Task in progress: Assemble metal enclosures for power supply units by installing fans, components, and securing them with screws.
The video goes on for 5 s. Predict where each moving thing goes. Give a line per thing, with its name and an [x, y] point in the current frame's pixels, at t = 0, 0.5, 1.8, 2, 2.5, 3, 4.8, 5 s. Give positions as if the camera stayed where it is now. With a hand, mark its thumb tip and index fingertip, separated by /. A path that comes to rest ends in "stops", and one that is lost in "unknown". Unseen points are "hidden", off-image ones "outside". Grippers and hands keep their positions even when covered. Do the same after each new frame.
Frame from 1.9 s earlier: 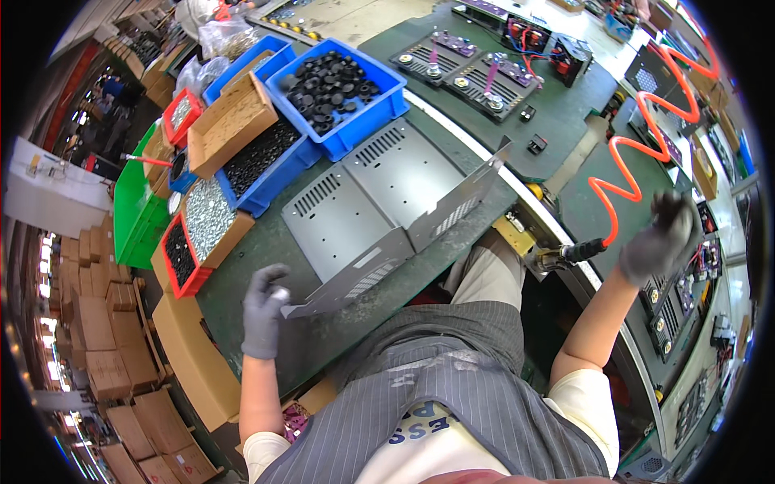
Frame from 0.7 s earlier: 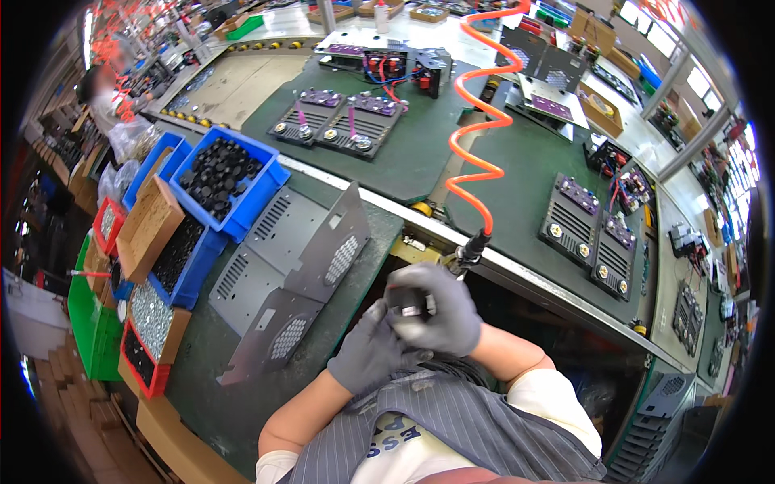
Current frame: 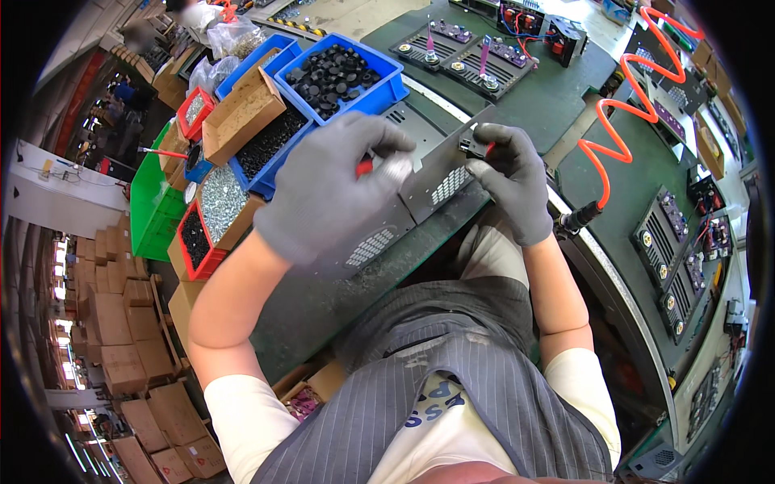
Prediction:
red and black rocker switch: [364, 167] hidden [393, 205] [368, 251] [333, 244] [336, 226] hidden hidden
left hand: [406, 169]/[403, 154] [442, 165]/[426, 141] [353, 177]/[342, 120] [324, 226]/[309, 196] [362, 252]/[329, 238] [338, 241]/[325, 228] [250, 345]/[246, 347] [248, 331]/[245, 335]
right hand: [478, 167]/[486, 133] [472, 159]/[478, 127] [412, 214]/[416, 166] [389, 256]/[396, 228] [381, 228]/[391, 181] [380, 240]/[386, 194] [545, 104]/[552, 97] [520, 111]/[527, 104]

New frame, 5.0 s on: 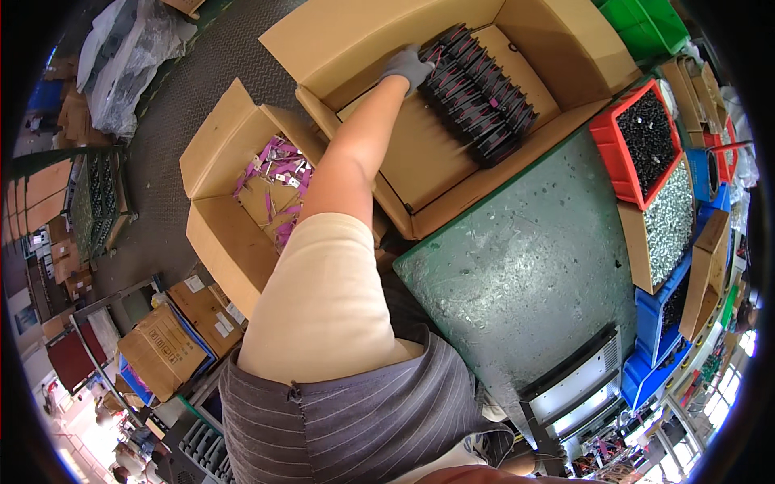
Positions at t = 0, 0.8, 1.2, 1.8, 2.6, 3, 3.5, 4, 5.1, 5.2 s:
black cooling fan: hidden [384, 92] [668, 216] [580, 431] stops
black cooling fan: hidden [373, 97] [616, 250] [571, 424] stops
pneumatic screwdriver with orange hose: [503, 481] [503, 481] [503, 481] [503, 481] [505, 481] [500, 479] outside outside [471, 483] [471, 482]
handful of small black screws: hidden hidden hidden hidden hidden [675, 265] [676, 259] [656, 302] [514, 429] [514, 430]
left hand: [430, 66]/[417, 53] [405, 80]/[383, 69] [624, 174]/[589, 154] [608, 374]/[617, 346] [657, 298]/[653, 283] [685, 275]/[679, 277] [688, 266]/[683, 270] [671, 302]/[667, 310] [528, 433]/[520, 432] [526, 434]/[519, 433]
right hand: [569, 419]/[571, 422] [593, 316]/[590, 313] [594, 369]/[594, 359] [482, 435]/[480, 428] [500, 478]/[496, 467] [479, 462]/[490, 452] [476, 476]/[484, 460] outside/[479, 469] [444, 483]/[468, 454] [445, 482]/[468, 454]

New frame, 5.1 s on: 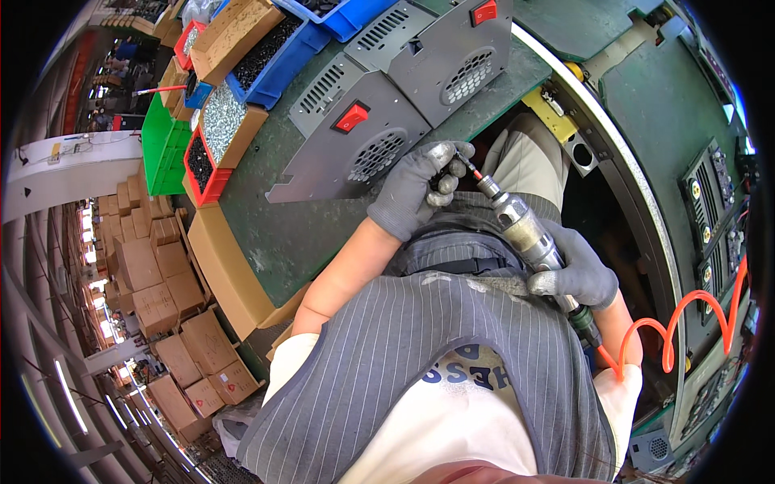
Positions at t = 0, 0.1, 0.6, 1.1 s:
pneumatic screwdriver with orange hose: [533, 242] [533, 241] [565, 187] [582, 148]
left hand: [447, 147]/[469, 150] [452, 147]/[471, 151] [411, 203]/[423, 225] [389, 103]/[380, 80]
right hand: [535, 290]/[520, 229] [536, 287]/[522, 227] [560, 237]/[557, 181] [577, 192]/[573, 140]

